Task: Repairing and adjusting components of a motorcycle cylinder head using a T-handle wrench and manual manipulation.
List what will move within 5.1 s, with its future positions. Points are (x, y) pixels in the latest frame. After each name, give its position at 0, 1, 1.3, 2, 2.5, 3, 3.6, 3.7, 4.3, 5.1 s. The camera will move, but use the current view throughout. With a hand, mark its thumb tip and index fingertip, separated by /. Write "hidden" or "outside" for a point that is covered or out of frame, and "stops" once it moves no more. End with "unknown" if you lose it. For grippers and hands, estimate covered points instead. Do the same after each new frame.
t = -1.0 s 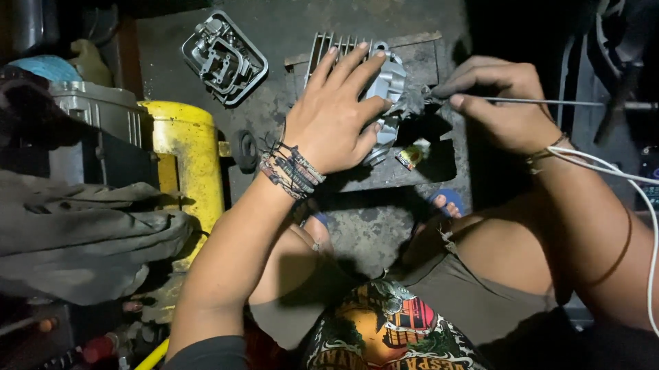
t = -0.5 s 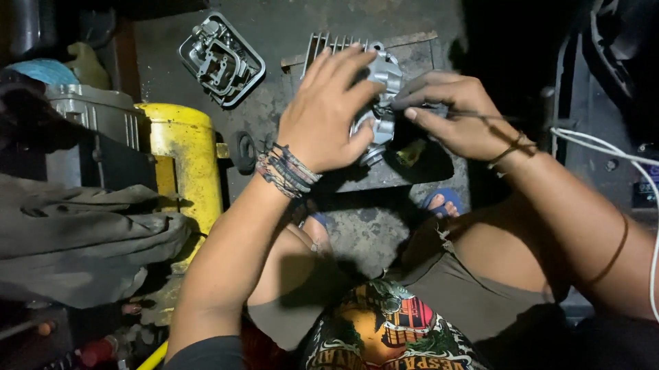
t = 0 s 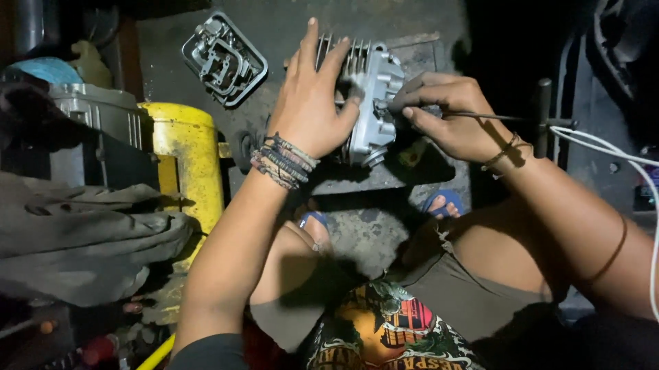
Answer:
metal T-handle wrench: (482, 115) (493, 80) (504, 75) (488, 94) (518, 80) (483, 120) (484, 104) (482, 103) (479, 111) (494, 101)
small grey rag: (384, 109) (390, 114) (403, 113) (399, 111) (411, 100) (384, 102) (380, 100) (382, 98) (383, 99) (409, 100)
left hand: (354, 95)/(348, 41) (349, 103)/(347, 43) (350, 100)/(347, 44) (346, 101)/(345, 45) (346, 100)/(344, 45) (348, 99)/(345, 46) (348, 99)/(345, 45) (348, 99)/(345, 45) (343, 101)/(345, 47) (341, 101)/(345, 46)
right hand: (403, 106)/(392, 106) (408, 105)/(404, 107) (420, 97)/(413, 97) (411, 105)/(409, 105) (434, 87)/(427, 85) (406, 114)/(395, 111) (403, 105)/(391, 103) (402, 104)/(392, 105) (398, 107)/(389, 96) (423, 102)/(417, 100)

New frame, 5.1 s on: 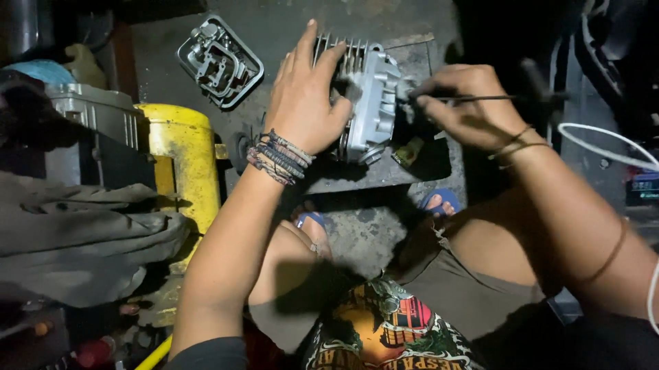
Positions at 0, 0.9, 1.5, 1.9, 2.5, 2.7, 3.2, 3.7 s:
metal T-handle wrench: (489, 98) (480, 89) (492, 77) (484, 77) (489, 84) (496, 77) (489, 82) (487, 93)
small grey rag: (406, 98) (395, 111) (408, 107) (399, 110) (393, 110) (398, 109) (394, 107) (391, 108)
left hand: (339, 98)/(343, 44) (341, 98)/(342, 45) (349, 92)/(354, 44) (366, 114)/(383, 102) (367, 113)/(380, 102) (367, 113)/(376, 104) (367, 114)/(376, 116) (365, 112)/(370, 104)
right hand: (419, 100)/(414, 97) (407, 104)/(403, 101) (421, 94)/(419, 94) (411, 96)/(410, 95) (402, 99)/(408, 101) (411, 89)/(419, 102) (404, 92)/(410, 102) (400, 100)/(406, 103)

